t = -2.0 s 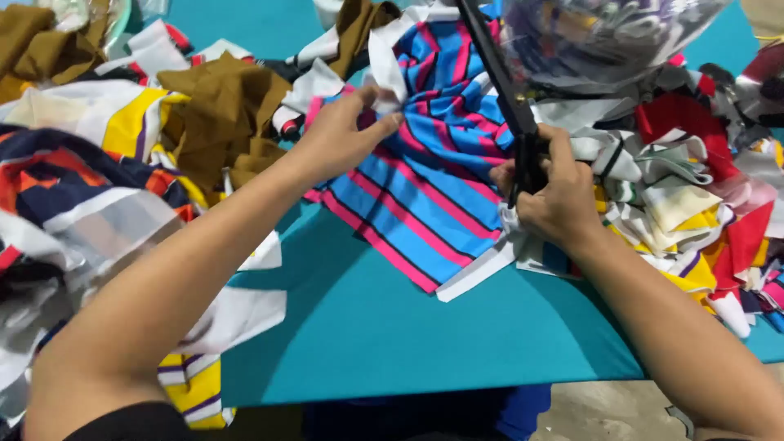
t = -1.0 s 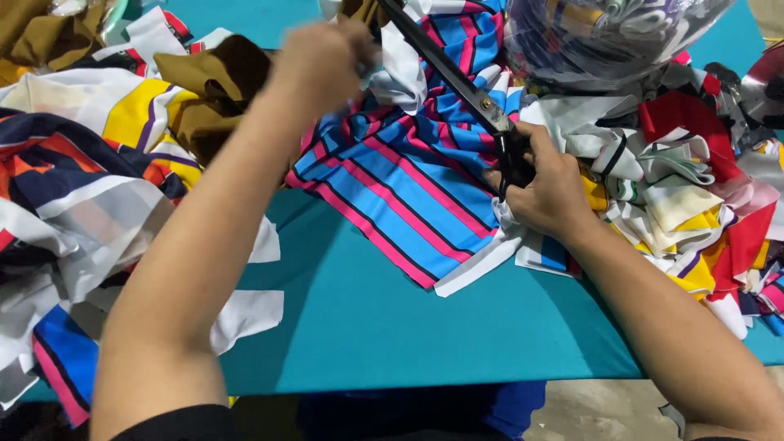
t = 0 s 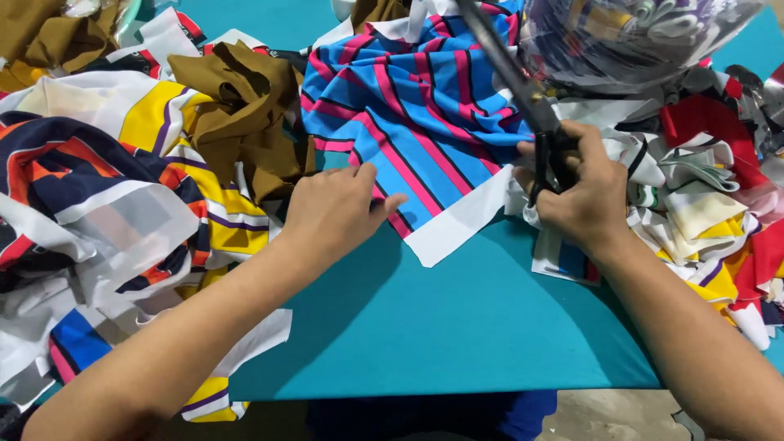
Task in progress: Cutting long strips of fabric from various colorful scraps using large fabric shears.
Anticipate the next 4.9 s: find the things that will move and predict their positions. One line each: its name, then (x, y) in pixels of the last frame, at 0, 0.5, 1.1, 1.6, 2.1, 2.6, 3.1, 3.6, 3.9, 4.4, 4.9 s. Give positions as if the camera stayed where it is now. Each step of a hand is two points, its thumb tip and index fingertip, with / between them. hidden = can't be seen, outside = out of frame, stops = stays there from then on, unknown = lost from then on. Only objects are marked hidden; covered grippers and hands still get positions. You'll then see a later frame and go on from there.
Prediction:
large black fabric shears: (535, 108) (496, 128) (502, 118) (493, 123) (513, 130) (460, 190) (445, 203) (449, 198) (447, 199) stops
blue and pink striped fabric: (416, 123) (412, 113) (412, 101) (410, 102) (424, 82) stops
left hand: (394, 201)/(361, 199) (396, 181)/(390, 175) (437, 184)/(447, 145) (432, 185)/(458, 158) (400, 124)/(403, 80) (366, 98)/(354, 59) (373, 104)/(361, 63) (403, 135)/(390, 77) (402, 135)/(389, 75) (401, 137)/(388, 75) (394, 124)/(392, 80)
right hand: (514, 167)/(544, 125) (480, 208)/(497, 157) (474, 196)/(503, 147) (474, 199)/(503, 148) (494, 225)/(504, 160) (535, 244)/(462, 215) (515, 255)/(447, 226) (502, 258)/(450, 228) (483, 263)/(448, 234) (464, 270)/(443, 243) (472, 271)/(444, 242)

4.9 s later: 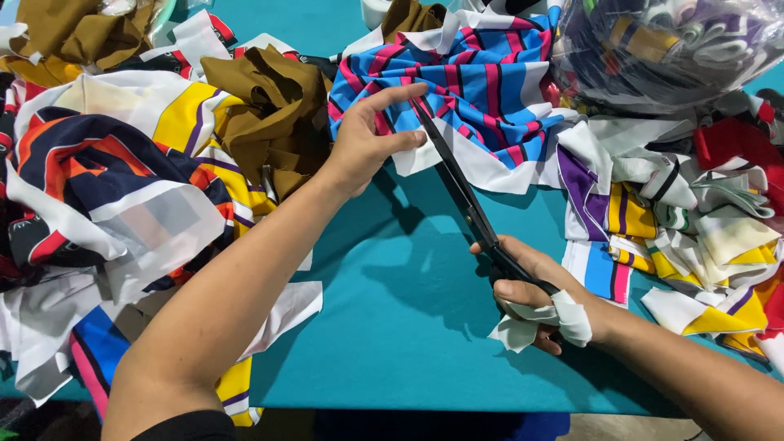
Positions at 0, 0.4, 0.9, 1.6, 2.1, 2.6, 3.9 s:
left hand: (426, 134)/(426, 91) (440, 150)/(425, 78) (440, 141)/(424, 75) (437, 144)/(424, 73) (443, 151)/(426, 72) (431, 129)/(419, 72) (441, 144)/(424, 72)

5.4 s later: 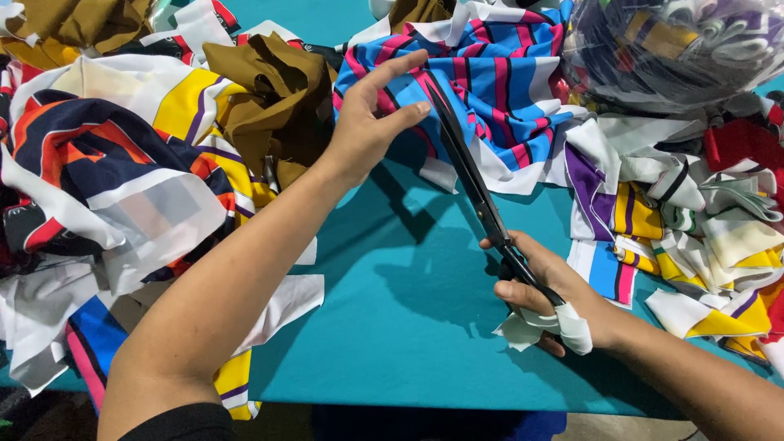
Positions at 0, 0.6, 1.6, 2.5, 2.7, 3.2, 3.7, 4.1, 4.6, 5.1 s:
left hand: (428, 105)/(423, 55) (453, 148)/(434, 62) (455, 148)/(431, 62) (440, 124)/(438, 69) (448, 140)/(437, 61) (447, 145)/(438, 63) (438, 123)/(436, 66) (447, 141)/(433, 61) (440, 125)/(433, 60) (450, 140)/(437, 59)
right hand: (499, 290)/(477, 248) (517, 292)/(481, 239) (505, 290)/(481, 242) (503, 290)/(478, 245) (510, 291)/(480, 242) (499, 290)/(477, 244) (502, 294)/(478, 245) (506, 296)/(482, 243) (499, 289)/(478, 244) (512, 297)/(481, 242)

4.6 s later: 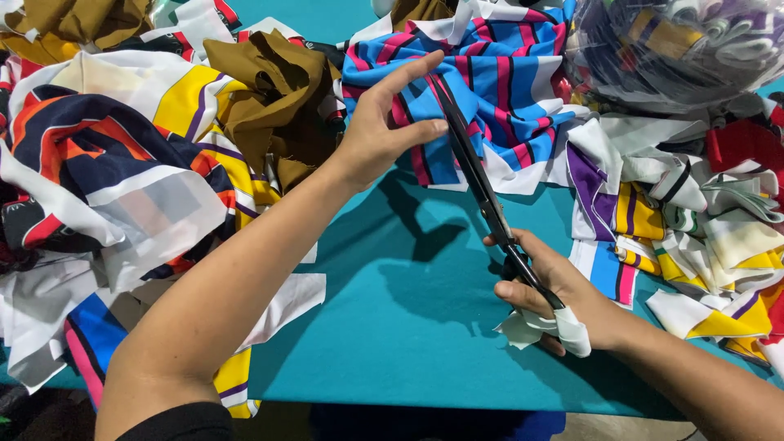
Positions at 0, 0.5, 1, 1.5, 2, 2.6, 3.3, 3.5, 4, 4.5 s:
left hand: (444, 123)/(437, 57) (453, 138)/(441, 56) (457, 144)/(440, 57) (449, 127)/(440, 56) (455, 139)/(440, 56) (436, 107)/(435, 51) (453, 141)/(440, 54) (456, 145)/(441, 56) (446, 122)/(437, 51) (455, 142)/(440, 52)

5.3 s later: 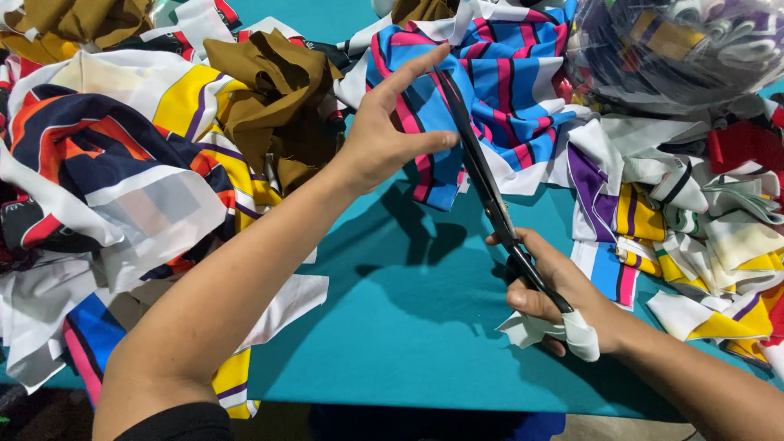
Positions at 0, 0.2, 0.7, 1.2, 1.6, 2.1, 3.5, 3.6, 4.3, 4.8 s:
large black fabric shears: (495, 207) (494, 206) (494, 208) (494, 208) (494, 208) (553, 218) (545, 117) (556, 120) (503, 102) (592, 77)
blue and pink striped fabric: (475, 94) (475, 94) (474, 93) (475, 94) (475, 94) (463, 96) (451, 99) (449, 99) (450, 99) (474, 105)
left hand: (457, 139)/(443, 51) (462, 144)/(444, 49) (456, 131)/(443, 58) (451, 133)/(441, 55) (455, 141)/(440, 55) (374, 69)/(403, 64) (380, 92)/(393, 52) (374, 92)/(394, 58) (389, 74)/(399, 120) (436, 148)/(448, 133)
right hand: (509, 296)/(486, 243) (508, 297)/(487, 244) (499, 291)/(484, 244) (508, 297)/(486, 242) (503, 295)/(484, 244) (564, 296)/(567, 220) (584, 199)/(593, 117) (593, 197)/(602, 127) (495, 171)/(516, 110) (570, 138)/(621, 89)

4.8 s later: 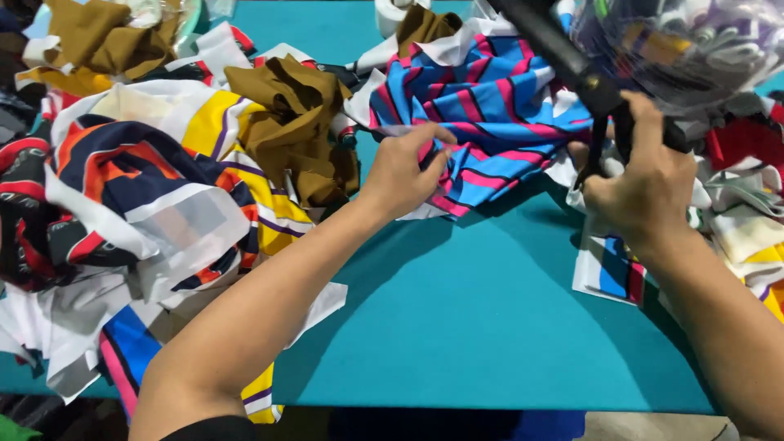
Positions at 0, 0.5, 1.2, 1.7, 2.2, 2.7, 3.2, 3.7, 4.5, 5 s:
large black fabric shears: (590, 86) (501, 141) (559, 107) (588, 115) (544, 115) (552, 106) (608, 98) (540, 119) (535, 127) (534, 129)
blue and pink striped fabric: (480, 116) (485, 152) (483, 148) (488, 126) (479, 134) (493, 178) (503, 157) (483, 151) (476, 147) (486, 140)
left hand: (446, 158)/(456, 144) (473, 229)/(498, 220) (418, 124)/(431, 104) (463, 163)/(423, 183) (461, 234)/(453, 227) (467, 145)/(461, 123) (489, 75)/(506, 59) (378, 92)/(401, 63) (451, 199)/(423, 197) (485, 180)/(477, 124)
right hand: (574, 144)/(619, 95) (524, 196)/(530, 137) (556, 171)/(582, 112) (550, 158)/(603, 114) (546, 179)/(567, 118) (531, 164)/(566, 116) (556, 157)/(623, 102) (526, 186)/(554, 123) (515, 188)/(540, 134) (516, 191)/(540, 132)

